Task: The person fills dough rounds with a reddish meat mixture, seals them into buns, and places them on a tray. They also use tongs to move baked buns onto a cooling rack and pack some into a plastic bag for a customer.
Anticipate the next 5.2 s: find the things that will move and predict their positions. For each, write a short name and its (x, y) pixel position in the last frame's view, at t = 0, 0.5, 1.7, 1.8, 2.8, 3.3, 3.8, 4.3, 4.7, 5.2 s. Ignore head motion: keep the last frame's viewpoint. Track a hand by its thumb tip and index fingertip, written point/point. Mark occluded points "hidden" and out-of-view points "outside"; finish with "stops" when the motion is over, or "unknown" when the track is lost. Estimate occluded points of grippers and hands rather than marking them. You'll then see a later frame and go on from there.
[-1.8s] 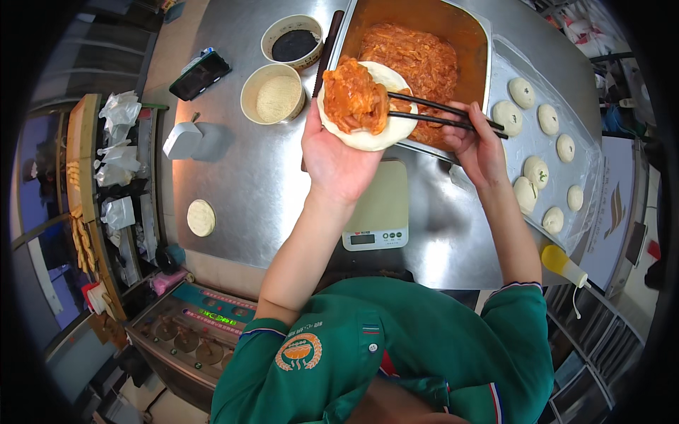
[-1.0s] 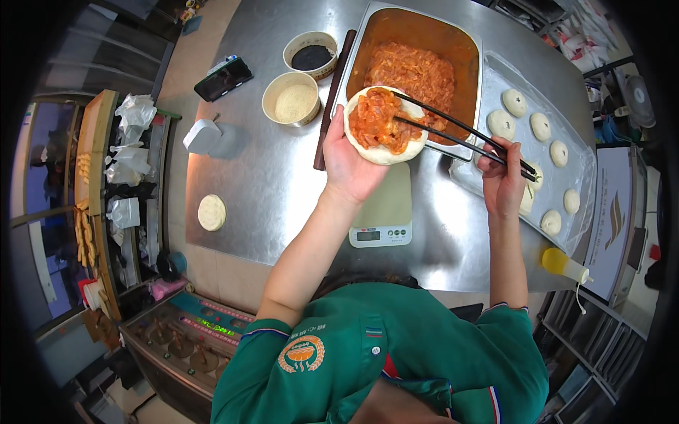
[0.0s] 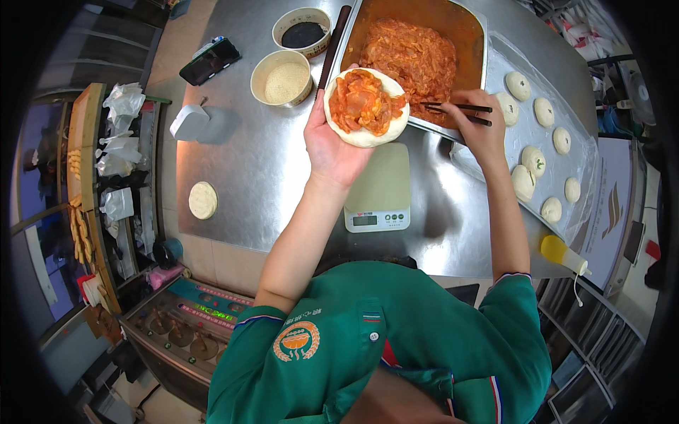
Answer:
dough round with meat filling: (366, 107) (384, 177) hidden hidden hidden hidden hidden hidden hidden hidden
pair of black chopsticks: (456, 110) (461, 124) hidden hidden hidden hidden hidden hidden hidden hidden
metal tongs: hidden hidden (66, 290) (66, 290) (81, 275) (73, 260) (66, 270) (73, 267) (70, 262) (69, 255)
brown paper bag: hidden hidden hidden hidden (97, 274) (97, 274) (97, 274) (97, 274) (98, 274) (89, 260)
left hand: (321, 92)/(354, 71) (355, 161)/(371, 145) (134, 268)/(131, 262) (124, 273)/(127, 265) (90, 249)/(84, 247) (98, 287)/(97, 289) (99, 272)/(97, 274) (103, 275)/(101, 276) (100, 272)/(99, 271) (92, 261)/(90, 260)
right hand: (458, 109)/(470, 97) (437, 199)/(422, 171) (102, 259)/(105, 256) (100, 274)/(99, 267) (98, 258)/(98, 257) (88, 242)/(90, 237) (75, 258)/(79, 260) (79, 260)/(81, 264) (79, 250)/(82, 249) (78, 234)/(82, 231)

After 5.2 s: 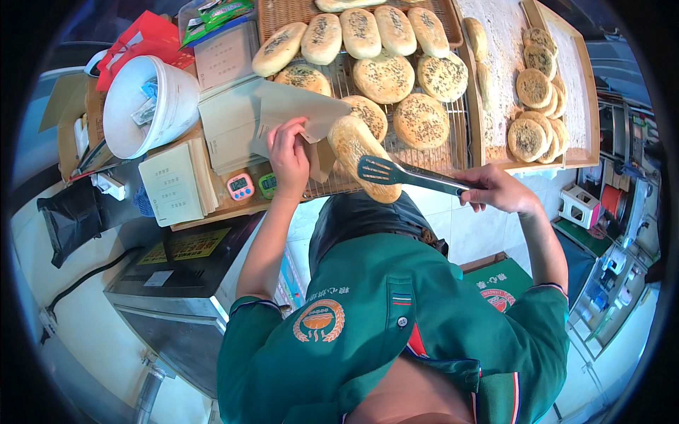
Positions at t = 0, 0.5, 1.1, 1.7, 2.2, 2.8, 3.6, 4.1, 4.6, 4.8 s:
metal tongs: (416, 177) (475, 180) (497, 153) (473, 176) (412, 168) (572, 129) (572, 132) stops
brown paper bag: (299, 122) (356, 143) (383, 122) (361, 122) (360, 103) (358, 109) stops
oval baked bun: (364, 157) (406, 182) (389, 129) hidden hidden (385, 127) stops
round baked sesame bun: (442, 76) (442, 76) (442, 76) (426, 142) (408, 130) (384, 114) (384, 114) (384, 114) hidden hidden
clear plastic bag: hidden hidden hidden hidden hidden hidden (410, 172) (427, 237) (365, 203) (309, 161)
left hand: (300, 135)/(304, 127) (355, 155)/(360, 153) (380, 120)/(381, 112) (379, 134)/(396, 108) (380, 138)/(412, 110) (424, 198)/(418, 188) (412, 181)/(411, 178) (409, 217)/(400, 208) (329, 217)/(329, 204) (298, 210)/(300, 194)
right hand: (461, 197)/(447, 180) (480, 183)/(473, 184) (478, 172)/(466, 171) (462, 204)/(456, 185) (398, 168)/(383, 164) (568, 135)/(573, 140) (417, 169)/(415, 166) (429, 224)/(431, 228) (390, 210)/(389, 202) (385, 228)/(387, 211)

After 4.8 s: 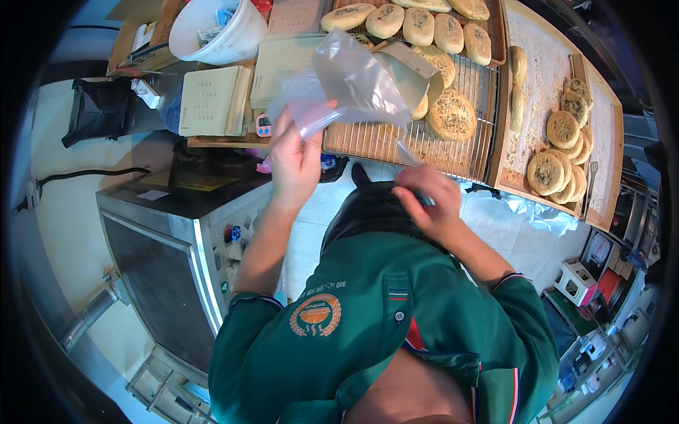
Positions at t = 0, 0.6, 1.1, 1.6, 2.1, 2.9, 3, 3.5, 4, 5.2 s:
brown paper bag: (405, 74) (405, 74) (405, 74) (405, 74) (396, 76) (464, 158) (463, 164) (473, 52) (543, 63) hidden
clear plastic bag: (345, 87) (330, 53) (375, 29) (374, 38) (319, 40) (384, 22) (419, 17) (472, 50) (530, 52) (619, 59)
left hand: (319, 127)/(327, 112) (341, 55)/(312, 35) (351, 45)/(303, 16) (321, 29)/(312, 18) (304, 97)/(301, 87) (332, 10)/(322, 3) (408, 18)/(400, 3) (456, 141)/(475, 122) outside (621, 82)/(611, 54)
right hand: (392, 180)/(400, 163) (372, 83)/(374, 79) (420, 5)/(434, 16) (411, 22)/(392, 3) (421, 58)/(421, 58) (492, 138)/(440, 99) (504, 130)/(437, 87) (501, 55)/(495, 35) (562, 117)/(560, 98) unknown

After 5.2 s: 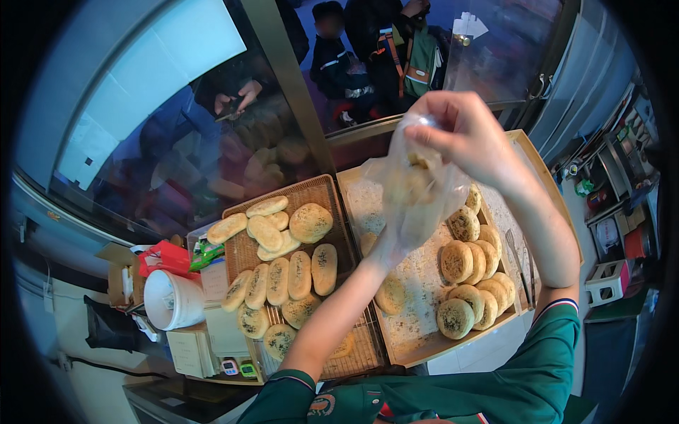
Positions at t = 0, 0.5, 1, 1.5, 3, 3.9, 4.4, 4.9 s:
metal tongs: (520, 265) (520, 265) (520, 265) (520, 265) (334, 384) (466, 338) (408, 373) (484, 291)
brown paper bag: (414, 191) (411, 97) (399, 74) hidden hidden hidden hidden hidden
clear plastic bag: (416, 185) (413, 86) (401, 69) hidden hidden hidden hidden hidden
brown paper bag: hidden hidden hidden hidden (234, 317) (356, 317) (354, 334) (311, 328)
round baked sesame bun: (455, 318) (455, 318) (455, 318) (455, 318) (455, 318) (450, 314) (379, 369) (327, 328)
left hand: (448, 196)/(430, 160) (351, 232)/(354, 220) (255, 299)/(260, 297) (272, 296)/(276, 295) (236, 319)/(237, 318) (351, 325)/(351, 320) (360, 349)/(360, 350) (298, 326)/(301, 326)
right hand: (408, 133)/(409, 133) (411, 16)/(409, 17) (393, 19)/(396, 20) (513, 107)/(511, 101) (346, 409)/(346, 392) (472, 365)/(478, 353) (424, 390)/(421, 379) (491, 319)/(502, 306)

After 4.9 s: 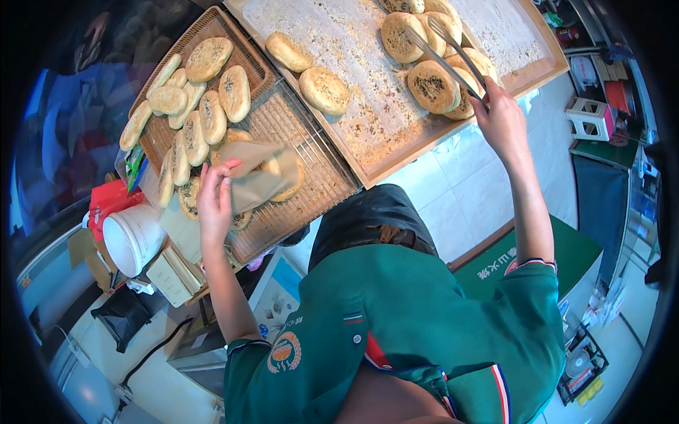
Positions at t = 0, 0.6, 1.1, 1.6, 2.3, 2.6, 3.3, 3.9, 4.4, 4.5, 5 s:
metal tongs: (454, 64) (392, 130) (333, 219) (473, 145) hidden hidden hidden hidden (486, 36) stops
brown paper bag: (255, 175) (256, 174) (252, 171) (252, 161) (258, 176) stops
round baked sesame bun: (403, 37) (343, 103) (287, 193) (272, 179) (269, 186) (269, 186) (269, 186) (269, 186) (269, 186) (269, 186) hidden
clear plastic bag: hidden hidden hidden hidden (358, 186) (351, 195) (358, 203) (356, 216) (268, 274) (261, 278) (221, 186)
left hand: (226, 175)/(230, 173) (263, 183)/(267, 153) (283, 199)/(291, 173) (268, 190)/(273, 168) (345, 201)/(341, 195) (346, 209)/(345, 204) (350, 205)/(344, 202) (344, 241)/(346, 242) (266, 285)/(264, 282) (253, 277)/(251, 274) (182, 243)/(174, 233)
right hand: (475, 100)/(485, 83) (425, 171)/(418, 151) (349, 230)/(336, 220) (485, 166)/(482, 142) (407, 209)/(400, 206) (351, 194)/(358, 180) (359, 207)/(360, 205) (348, 243)/(352, 247) (290, 289)/(286, 281) (281, 276)/(278, 269) (252, 108)/(252, 114)

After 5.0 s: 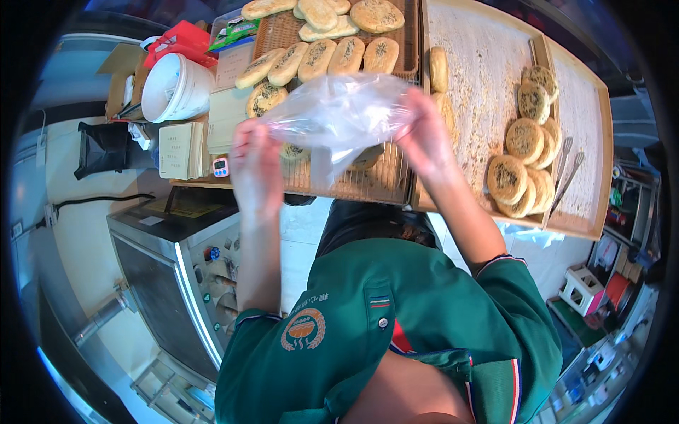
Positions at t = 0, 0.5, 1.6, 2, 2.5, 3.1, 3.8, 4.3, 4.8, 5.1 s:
brown paper bag: (355, 148) (355, 148) (390, 193) (386, 82) (369, 78) (435, 89) (524, 4) (501, 9) (491, 4) outside
clear plastic bag: (339, 117) (322, 65) (322, 85) (366, 92) (371, 72) (433, 81) (519, 3) (502, 8) (491, 2) outside
left hand: (264, 128)/(261, 114) (245, 89)/(252, 75) (290, 76)/(286, 69) (361, 192)/(379, 168) (285, 7)/outside (443, 91)/(461, 23) (399, 85)/(379, 29) (360, 122)/(355, 97) (356, 107)/(353, 87) (352, 94)/(349, 73)
right hand: (407, 88)/(404, 92) (416, 39)/(412, 18) (415, 152)/(369, 127) (423, 95)/(402, 85) (434, 146)/(439, 99) (437, 25)/outside unknown

